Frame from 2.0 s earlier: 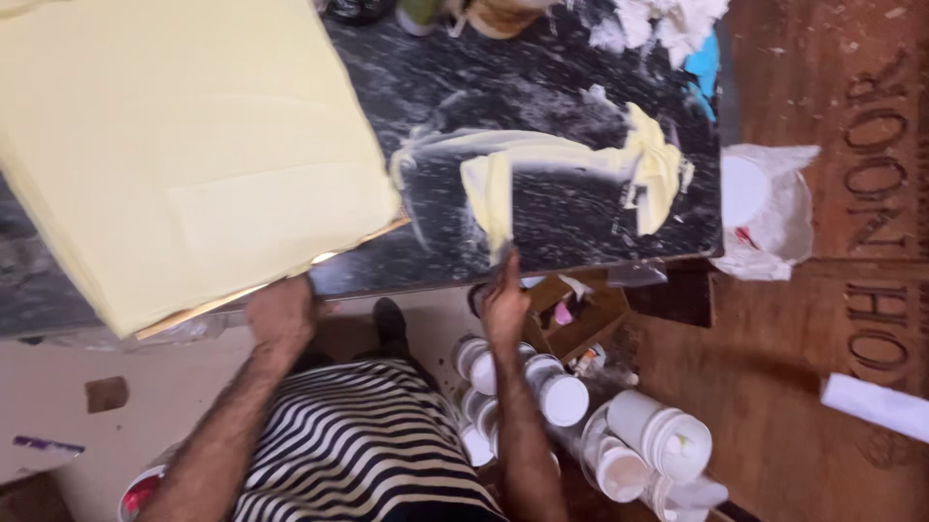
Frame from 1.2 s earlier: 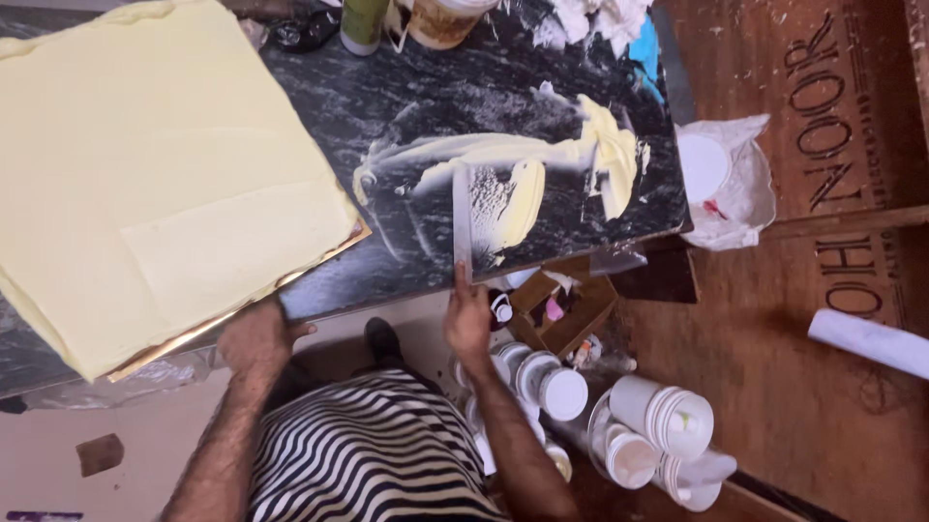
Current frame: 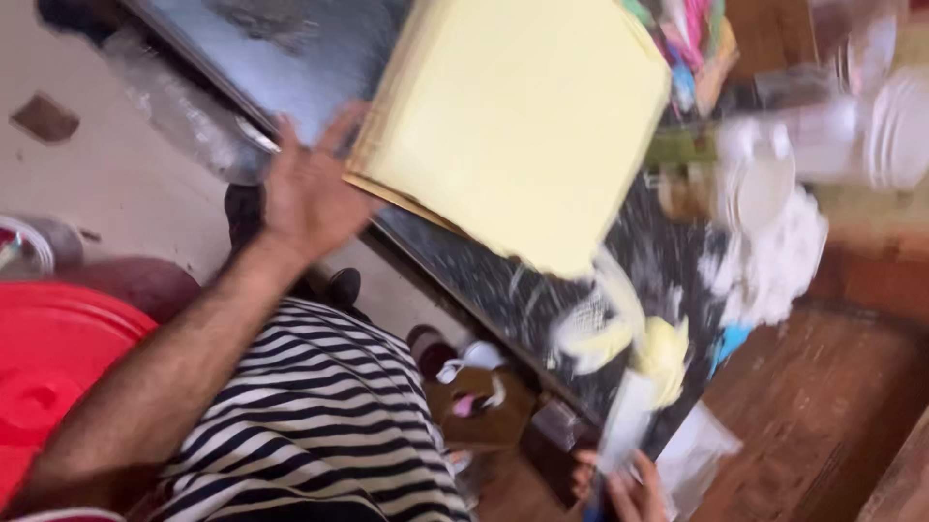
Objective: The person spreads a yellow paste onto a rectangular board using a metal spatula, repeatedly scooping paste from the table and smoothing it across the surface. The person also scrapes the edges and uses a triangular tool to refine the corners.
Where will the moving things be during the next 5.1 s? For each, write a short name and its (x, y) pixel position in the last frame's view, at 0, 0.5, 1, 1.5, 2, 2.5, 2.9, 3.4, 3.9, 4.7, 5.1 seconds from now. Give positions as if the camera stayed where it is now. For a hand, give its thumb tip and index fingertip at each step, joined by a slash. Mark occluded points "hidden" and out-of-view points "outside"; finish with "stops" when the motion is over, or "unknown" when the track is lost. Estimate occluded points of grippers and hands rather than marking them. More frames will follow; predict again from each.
square yellow frosted cake on gold board: (515, 123) (470, 95) (444, 94) (440, 98) (423, 104) (455, 105) (463, 123) (515, 117) (505, 124) (519, 156) (488, 166)
metal spatula with blue handle: (621, 432) (506, 127) (501, 161) (436, 140) (419, 144) (524, 331) (601, 406) (589, 394) (613, 387) (763, 310) (564, 84)
left hand: (277, 121)/(361, 109) (338, 146)/(414, 154) (335, 144)/(418, 151) (336, 134)/(420, 147) (309, 98)/(409, 107) (277, 56)/(398, 70) (349, 164)/(371, 135) (405, 154)/(409, 101) (453, 152)/(443, 121) (422, 95)/(485, 91) (398, 100)/(479, 111)
right hand: (618, 469)/(638, 438) (563, 159)/(519, 124) (552, 171)/(510, 155) (479, 142)/(438, 127) (454, 143)/(427, 129) (568, 388)/(522, 330) (585, 432)/(601, 418) (582, 389)/(584, 396) (605, 415)/(617, 387) (797, 350)/(796, 312) (574, 93)/(548, 75)

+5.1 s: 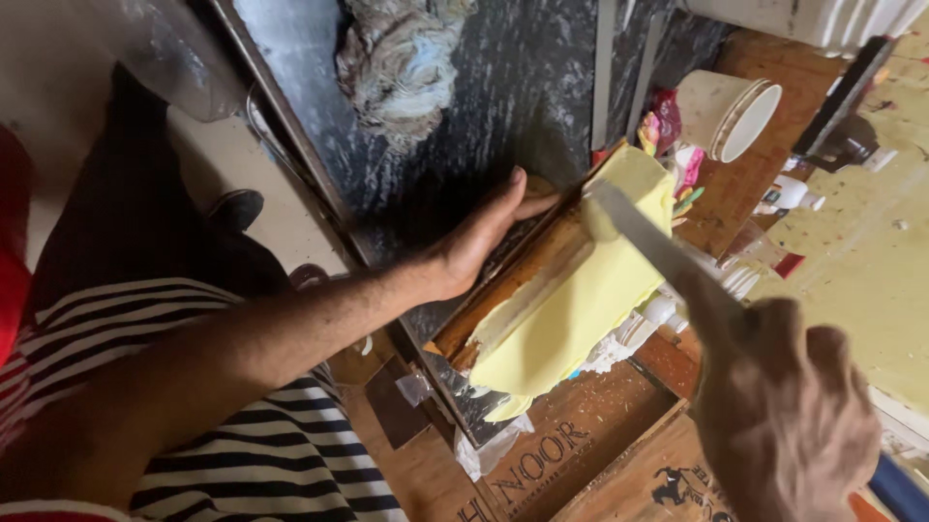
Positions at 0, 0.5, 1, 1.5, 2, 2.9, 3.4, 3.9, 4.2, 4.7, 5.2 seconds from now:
square yellow frosted cake on gold board: (566, 283) (576, 265) (606, 251) (647, 311) (668, 292) (664, 227) (657, 259) (651, 233) (606, 152) (580, 118) (543, 141)
metal spatula with blue handle: (711, 297) (668, 304) (569, 383) (582, 497) (524, 407) (549, 409) (551, 439) (565, 455) (539, 434) (541, 416) (548, 414)
left hand: (514, 178)/(563, 203) (518, 172)/(556, 185) (532, 165)/(577, 189) (593, 260)/(587, 223) (651, 346)/(610, 244) (618, 278)/(577, 186) (633, 294)/(600, 210) (605, 262)/(573, 184) (474, 241)/(479, 211) (438, 239)/(441, 202) (424, 237)/(437, 173)
right hand: (725, 321)/(692, 268) (679, 313)/(676, 280) (604, 435)/(588, 372) outside/(574, 508) (466, 381)/(477, 377) (477, 374)/(488, 360) (484, 410)/(512, 399) (498, 422)/(523, 417) (491, 411)/(511, 409) (476, 391)/(488, 376) (459, 363)/(476, 358)

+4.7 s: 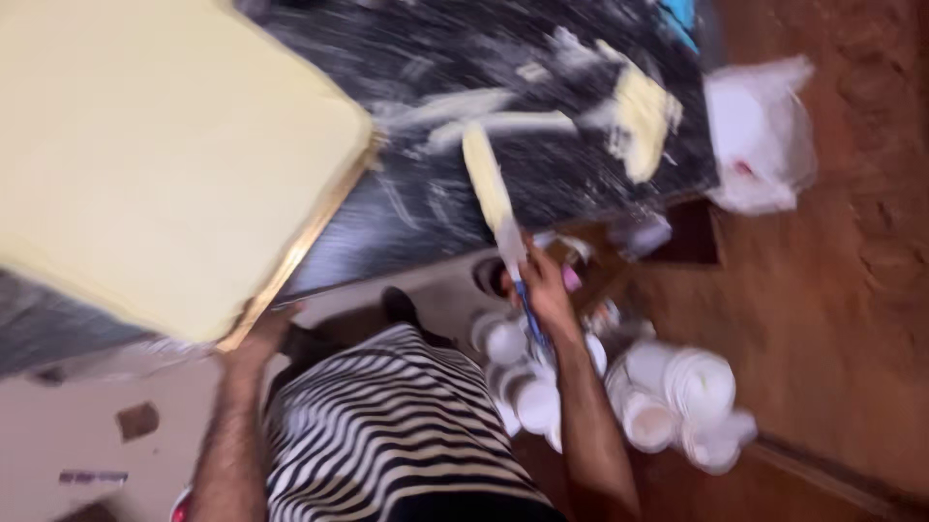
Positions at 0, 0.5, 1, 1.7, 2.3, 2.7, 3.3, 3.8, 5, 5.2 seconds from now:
square yellow frosted cake on gold board: (160, 160) (208, 186) (189, 178) hidden hidden hidden hidden hidden hidden hidden
metal spatula with blue handle: (508, 239) (528, 217) (505, 210) hidden hidden hidden (588, 226) (588, 226) hidden hidden
white paper slip with handwriting: hidden hidden hidden hidden (698, 291) (691, 299) (757, 393) (814, 404) (809, 407) (818, 401)
left hand: (304, 301)/(273, 290) (310, 307)/(255, 284) (311, 313)/(271, 299) (352, 332)/(336, 309) (355, 348)/(344, 327) (344, 367)/(337, 346) (570, 368)/(576, 351) (710, 382)/(709, 377) (718, 392)/(734, 396) (722, 392)/(747, 399)
right hand: (523, 265)/(524, 237) (503, 264)/(507, 239) (452, 259)/(463, 235) (576, 306)/(580, 301) (558, 294)/(558, 296) (584, 345)/(585, 345) (705, 420)/(708, 415) (725, 414)/(740, 400) (741, 419)/(740, 413) (731, 409)/(732, 409)

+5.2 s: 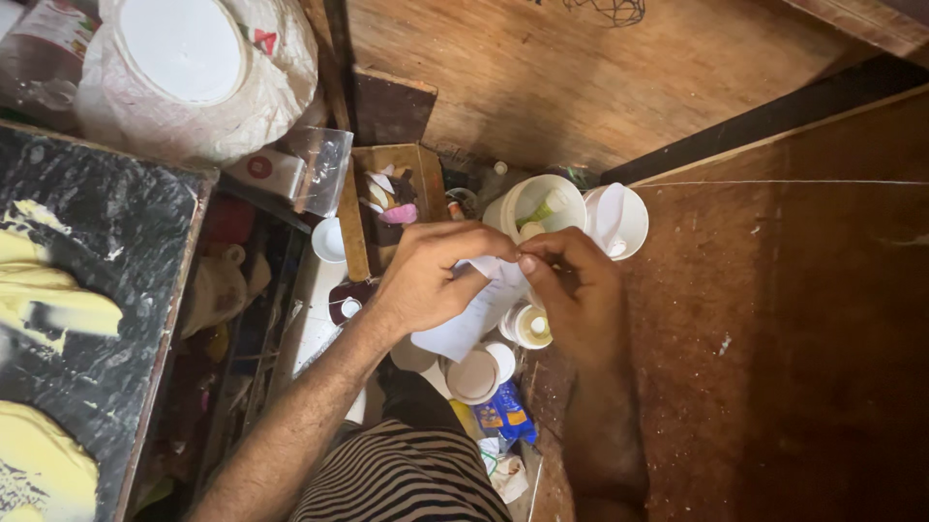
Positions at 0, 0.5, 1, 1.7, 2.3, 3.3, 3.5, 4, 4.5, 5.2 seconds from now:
white paper slip with handwriting: (472, 312) (474, 338) (494, 302) (500, 270) (472, 296) outside outside outside outside outside
left hand: (489, 270)/(512, 251) (487, 272)/(502, 249) (490, 259)/(522, 240) (505, 260)/(507, 252) (506, 235)/(527, 210) outside outside outside outside (342, 439)/(335, 423)
right hand: (525, 261)/(528, 254) (524, 267)/(524, 252) (536, 255)/(544, 254) (515, 254)/(524, 251) (537, 237)/(546, 210) outside outside outside outside (407, 438)/(401, 420)

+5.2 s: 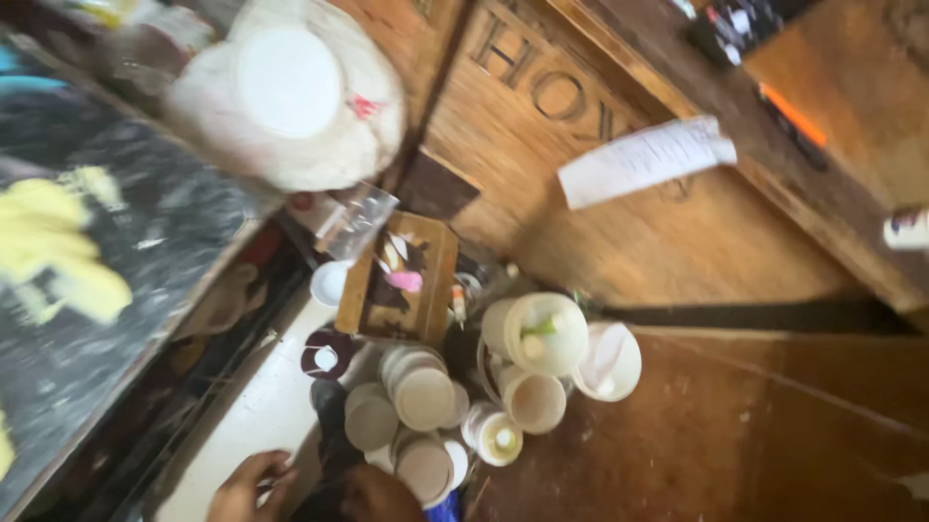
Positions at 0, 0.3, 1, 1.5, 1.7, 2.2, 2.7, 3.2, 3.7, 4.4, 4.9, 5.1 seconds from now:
metal spatula with blue handle: hidden outside outside (110, 381) (137, 422) outside outside outside outside outside outside outside
left hand: (290, 474)/(289, 455) (206, 508)/(201, 494) outside outside outside outside outside outside outside outside outside outside
right hand: (353, 493)/(352, 472) (334, 420)/(329, 402) (65, 461)/(35, 439) (181, 386)/(126, 379) (201, 426)/(156, 411) outside outside outside outside outside outside outside

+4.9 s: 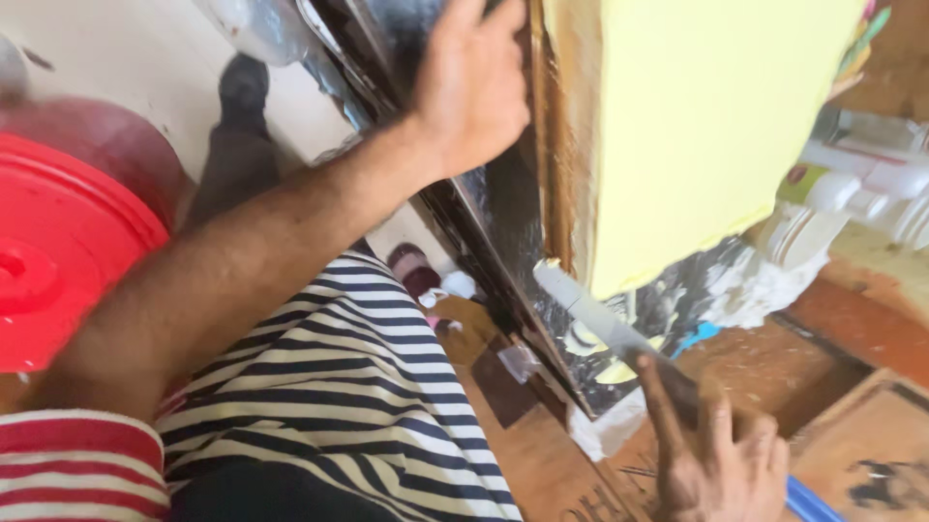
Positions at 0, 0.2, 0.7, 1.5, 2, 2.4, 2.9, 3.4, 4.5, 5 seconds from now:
square yellow frosted cake on gold board: (690, 123) (651, 136) (625, 92) (629, 123) (663, 133) (650, 166) (657, 154) (654, 154) (712, 115) (681, 168)
metal spatula with blue handle: (639, 352) (649, 393) (587, 353) (557, 349) (825, 403) (763, 54) (756, 38) outside (581, 387) (634, 409)
left hand: outside (511, 81)/(544, 47) (615, 151)/(588, 59) (641, 120)/(609, 4) (584, 25)/(634, 26) (558, 25)/(619, 54) (556, 20)/(607, 41) (557, 13)/(615, 34) (562, 185)/(534, 177) (532, 306)/(520, 280)
right hand: (695, 431)/(655, 368) (647, 452)/(658, 416) (574, 377)/(585, 364) (550, 367)/(560, 353) (821, 463)/(843, 428) (834, 110)/(781, 49) (825, 75)/(783, 35) (854, 14)/outside (543, 413)/(572, 400) (621, 415)/(640, 414)

